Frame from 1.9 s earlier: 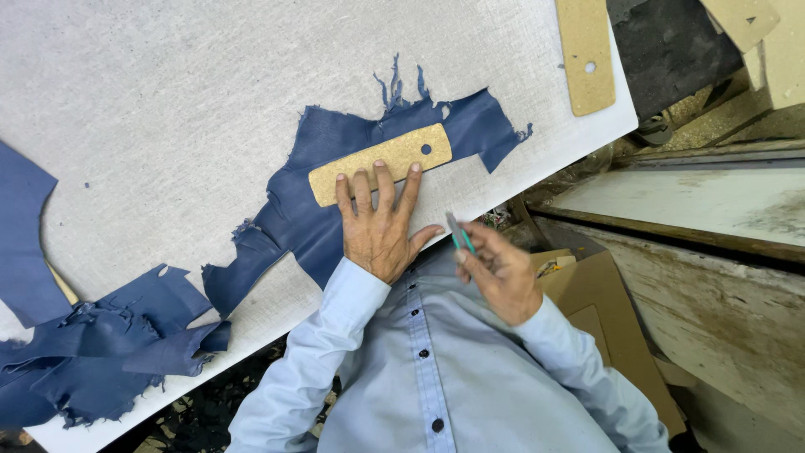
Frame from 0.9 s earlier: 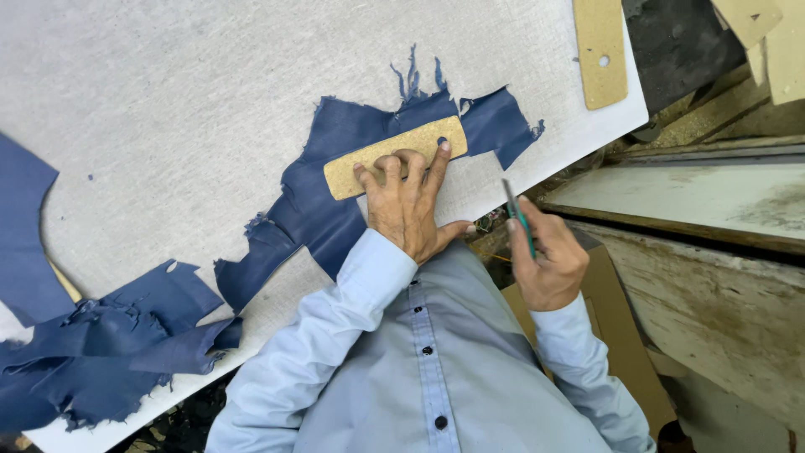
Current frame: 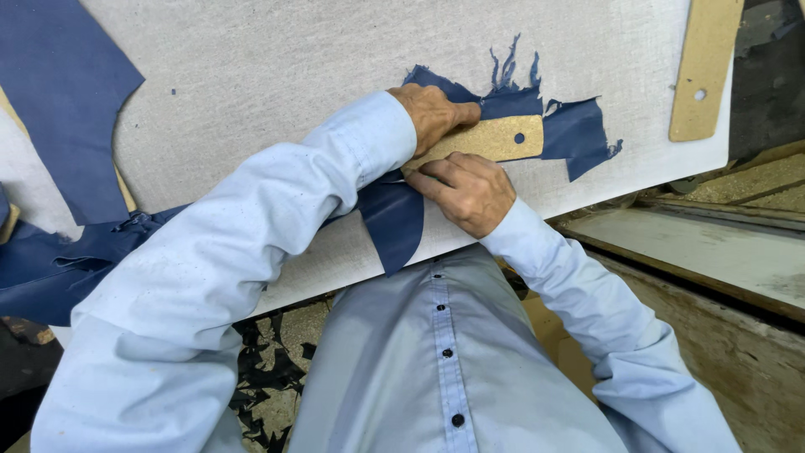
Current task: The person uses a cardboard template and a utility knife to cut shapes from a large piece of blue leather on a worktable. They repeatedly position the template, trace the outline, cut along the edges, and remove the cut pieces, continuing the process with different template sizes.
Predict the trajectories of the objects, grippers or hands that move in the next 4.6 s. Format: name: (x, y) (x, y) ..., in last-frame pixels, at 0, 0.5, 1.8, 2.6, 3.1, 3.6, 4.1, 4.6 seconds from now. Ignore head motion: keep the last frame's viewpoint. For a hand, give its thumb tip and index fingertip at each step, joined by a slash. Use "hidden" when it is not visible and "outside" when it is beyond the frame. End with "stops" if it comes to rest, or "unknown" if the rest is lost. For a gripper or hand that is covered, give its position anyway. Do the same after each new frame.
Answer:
teal utility knife: (498, 200) (465, 174) (473, 125) (525, 125) (617, 162) (460, 207) (382, 136) (438, 237)
short cardboard template with a hole: (473, 141) (475, 146) (461, 140) (454, 149) (475, 134) (310, 126) (326, 122) (328, 111)
long ragged blue leather piece: (390, 216) (383, 210) (365, 189) (359, 191) (333, 194) (332, 202) (358, 207) (365, 200)
frayed triangular blue leather offcut: hidden hidden hidden hidden (451, 95) (375, 64) (313, 30) (313, 30)
left hand: (438, 137)/(479, 117) (431, 149)/(462, 135) (513, 242)/(488, 153) (511, 249)/(484, 162) (449, 178)/(439, 122) (298, 167)/(262, 135) (370, 142)/(325, 107) (375, 144)/(339, 103)
right hand: (428, 186)/(412, 174) (469, 178)/(456, 164) (488, 134)/(483, 116) (491, 128)/(480, 113) (613, 166)/(623, 152) (459, 218)/(467, 193) (386, 165)/(389, 140) (427, 241)/(436, 220)

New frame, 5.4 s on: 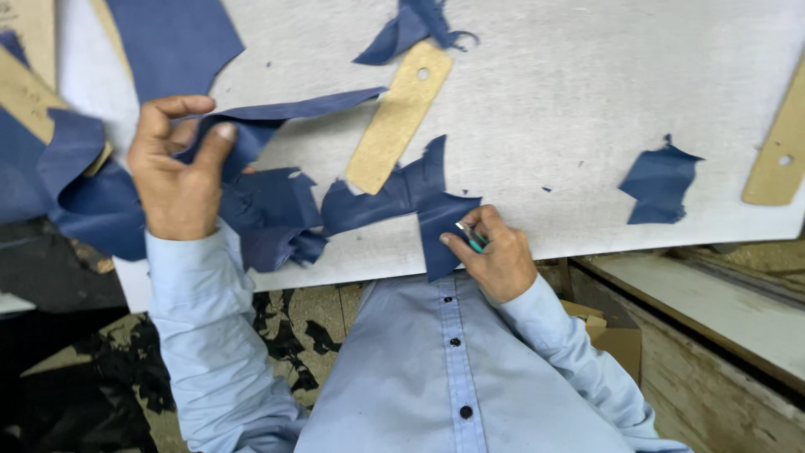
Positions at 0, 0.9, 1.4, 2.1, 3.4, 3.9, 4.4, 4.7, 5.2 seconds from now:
teal utility knife: (472, 238) (783, 181) outside (571, 168) (707, 205) (519, 163) (530, 117) (565, 153) (588, 179)
short cardboard template with a hole: (399, 118) (399, 118) (399, 118) (399, 118) (399, 118) (399, 118) (463, 105) (510, 113) (461, 156)
long ragged blue leather piece: (377, 201) (483, 173) (520, 231) (481, 165) (408, 151) (379, 184) (370, 189) (380, 185) (363, 188)
rectangular blue leather strip: (264, 120) (145, 162) stops
left hand: (220, 128)/(207, 120) (313, 213)/(256, 164) (306, 240)/(312, 240) (305, 252)/(264, 206) (293, 212)/(271, 179) (393, 219)/(324, 163) (378, 242)/(288, 195) (454, 223)/(366, 150) (381, 263)/(293, 222)
right hand: (446, 237)/(469, 223) (734, 186)/(739, 188) outside (538, 176)/(581, 140) (670, 209)/(679, 206) (485, 167)/(516, 140) (490, 139)/(532, 95) (535, 157)/(564, 147) (539, 164)/(541, 148)

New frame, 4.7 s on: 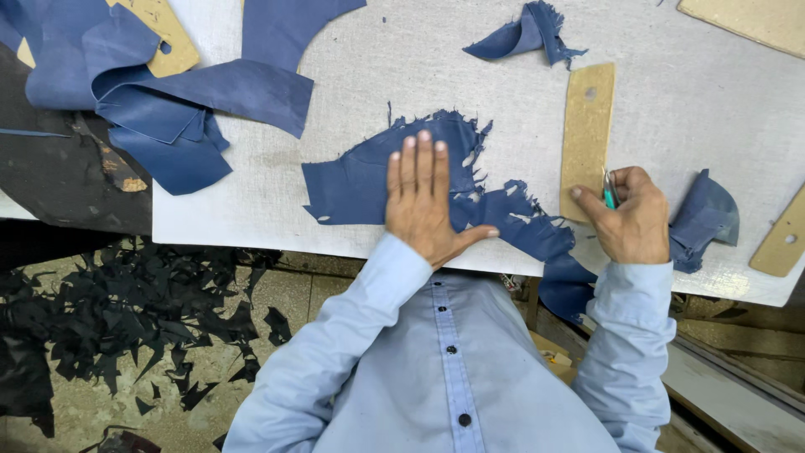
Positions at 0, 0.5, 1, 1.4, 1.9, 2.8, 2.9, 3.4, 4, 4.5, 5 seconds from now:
teal utility knife: (609, 193) (646, 218) (489, 163) (474, 185) (520, 165) (494, 170) (543, 138) (465, 147) (433, 160) (577, 153) hidden
short cardboard template with a hole: (586, 142) (546, 167) (394, 178) (392, 174) (390, 174) (405, 174) (404, 175) (394, 173) (401, 180) (394, 175) (417, 172)
long ragged blue leather piece: (434, 179) (420, 176) (428, 197) (426, 201) (427, 201) (413, 214) (445, 202) (449, 199) (470, 146) (453, 199) (459, 206)
left hand: (495, 232)/(433, 141) (416, 254)/(343, 192) (362, 233)/(342, 211) (350, 225)/(340, 212) (291, 224)/(282, 207) (371, 200)/(421, 158) (368, 194)/(422, 157) (427, 227)/(408, 170) (482, 261)/(419, 201) (450, 249)/(412, 186) (404, 169)/(452, 138)
right hand: (581, 190)/(607, 187) (603, 194)/(605, 180) (472, 157)/(466, 138) (479, 189)/(464, 149) (510, 171)/(510, 147) (435, 194)/(420, 188) (517, 148)/(496, 139) (473, 156)/(465, 141) (381, 191)/(357, 175) (556, 150)/(559, 136) (356, 236)/(351, 222)

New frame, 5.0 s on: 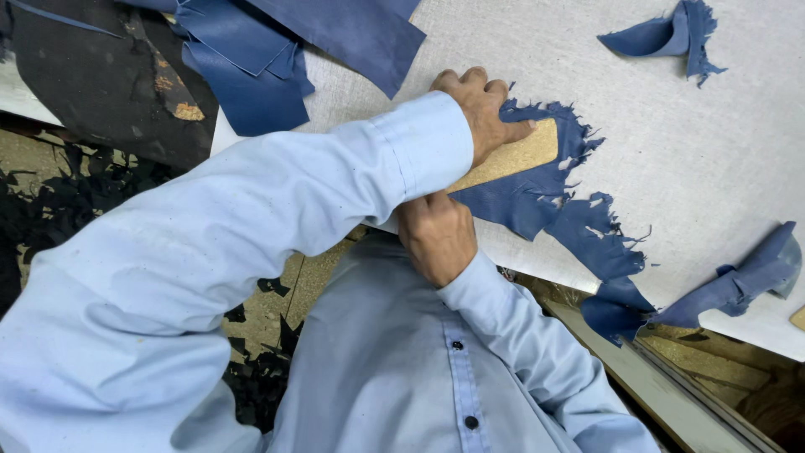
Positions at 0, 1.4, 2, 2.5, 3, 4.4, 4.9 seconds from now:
teal utility knife: hidden (561, 142) (537, 246) (556, 238) (547, 254) (758, 269) (728, 237)
short cardboard template with a hole: (493, 159) (491, 152) (480, 82) stops
long ragged blue leather piece: (528, 204) (514, 208) (582, 230) (582, 217) (576, 223) (574, 182) (549, 187)
rectangular blue leather strip: hidden hidden (513, 148) (483, 209) outside hidden (336, 31)
left hand: (474, 150)/(532, 127) (471, 180)/(503, 152) (490, 166)/(486, 124) (474, 204)/(456, 169) (355, 95)/(314, 21) (247, 109)/(242, 107) (484, 199)/(492, 181)
right hand: (409, 212)/(407, 196) (571, 173)/(573, 148) (527, 233)/(555, 224) (536, 220)/(558, 215) (531, 232)/(552, 221) (746, 243)/outside (708, 224)/(712, 234)

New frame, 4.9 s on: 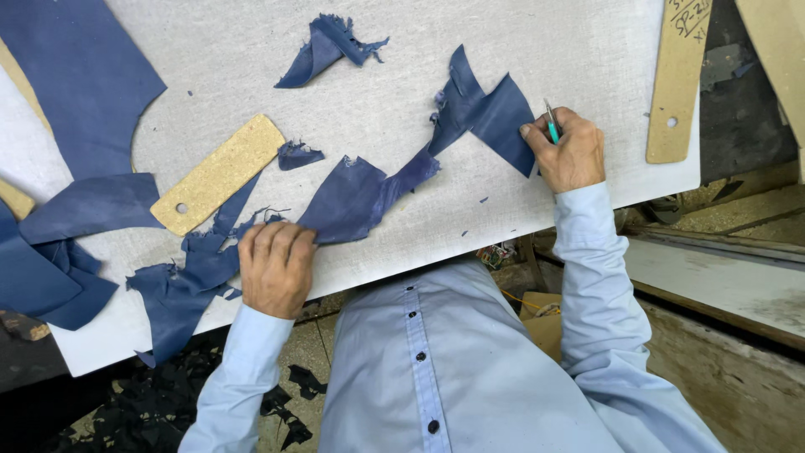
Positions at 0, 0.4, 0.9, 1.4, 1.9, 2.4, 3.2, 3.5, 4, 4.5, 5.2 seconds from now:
teal utility knife: (552, 127) (545, 141) (541, 138) (505, 188) (399, 228) (338, 43) (590, 162) (485, 288) (509, 196) (524, 179) (544, 176)
short cardboard template with a hole: (219, 175) (219, 175) (219, 175) (219, 175) (227, 163) (125, 142) stops
long ragged blue leather piece: (352, 199) (335, 199) (339, 199) (411, 202) (362, 215) (337, 118) hidden hidden hidden hidden hidden
small squarish blue leather offcut: hidden (556, 168) (556, 168) (556, 168) (556, 168) (556, 168) (580, 165) (456, 264) hidden hidden hidden
frayed triangular blue leather offcut: (327, 48) (327, 48) (327, 48) (327, 48) (327, 48) (275, 45) hidden hidden hidden hidden hidden
narrow tapered blue leather scrap: (233, 208) (233, 208) (233, 208) (233, 208) (233, 208) (248, 180) (320, 206) (385, 279) hidden hidden hidden
left hand: (318, 240)/(310, 224) (276, 239)/(257, 225) (272, 264)/(245, 243) (391, 231)/(388, 205) (232, 199)/(190, 169) (261, 213)/(216, 196) (323, 214)/(287, 179) (370, 284)/(366, 276) (322, 152)/(322, 149) (301, 289)/(258, 269) outside/(306, 342)
right hand: (528, 129)/(541, 133) (513, 141)/(536, 139) (516, 144)/(529, 147) (469, 192)/(478, 187) (396, 234)/(396, 208) (324, 71)/(331, 18) (565, 163)/(595, 143) (476, 287)/(473, 274) (481, 192)/(485, 188) (492, 180)/(497, 180) (510, 173)/(520, 176)

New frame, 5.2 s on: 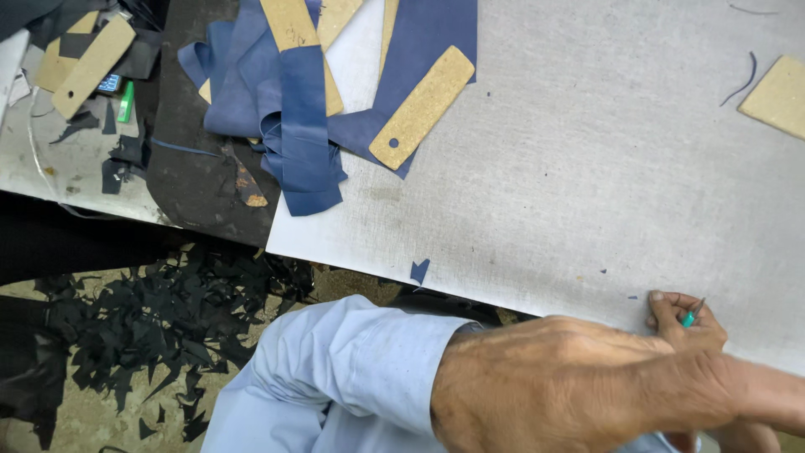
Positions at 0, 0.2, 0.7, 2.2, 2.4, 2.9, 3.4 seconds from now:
teal utility knife: (691, 315) (689, 319) (698, 322) (686, 324) (684, 325) (678, 334) (675, 345)
short cardboard template with a hole: (423, 108) (423, 108) (423, 108) (423, 108) (459, 104) (457, 95) outside
curved blue leather panel with cardboard pattern: (425, 44) (425, 44) (425, 44) (483, 36) (486, 34) (499, 22) outside
left hand: outside/(696, 356) (601, 379)/(619, 275) (455, 213)/(425, 178) (468, 60)/(430, 2) (477, 72)/(435, 20) (480, 59)/(461, 1) outside
right hand: (656, 294)/(662, 302) (661, 295)/(665, 304) (662, 298)/(665, 306) (658, 297)/(656, 310) (657, 297)/(655, 310) (656, 307)/(653, 319) (654, 316)/(650, 329)

